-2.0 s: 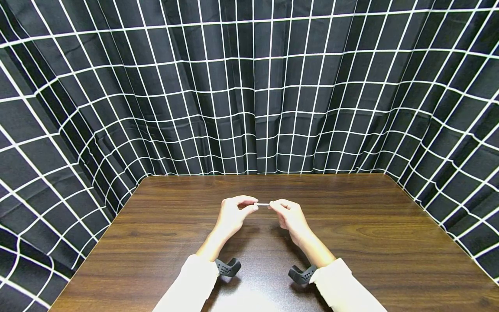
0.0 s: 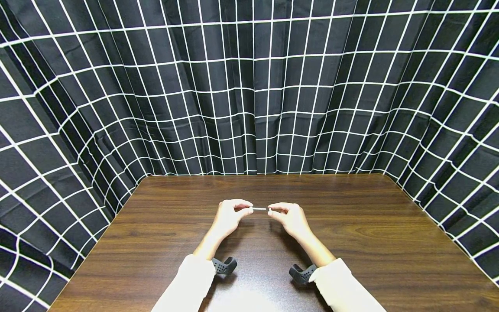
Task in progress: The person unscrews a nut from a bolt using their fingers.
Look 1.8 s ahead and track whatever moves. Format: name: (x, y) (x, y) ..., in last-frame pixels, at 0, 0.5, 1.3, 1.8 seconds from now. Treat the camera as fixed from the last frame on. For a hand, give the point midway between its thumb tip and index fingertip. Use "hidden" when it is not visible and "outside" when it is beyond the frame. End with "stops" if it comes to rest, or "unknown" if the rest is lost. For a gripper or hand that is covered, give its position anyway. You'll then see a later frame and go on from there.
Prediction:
silver metal bolt: (258, 209) (255, 213) (255, 221) (254, 223)
small silver nut: (270, 209) (271, 217) (275, 222) (273, 223)
left hand: (257, 208) (254, 213) (254, 220) (254, 222)
right hand: (274, 211) (276, 218) (278, 224) (277, 224)

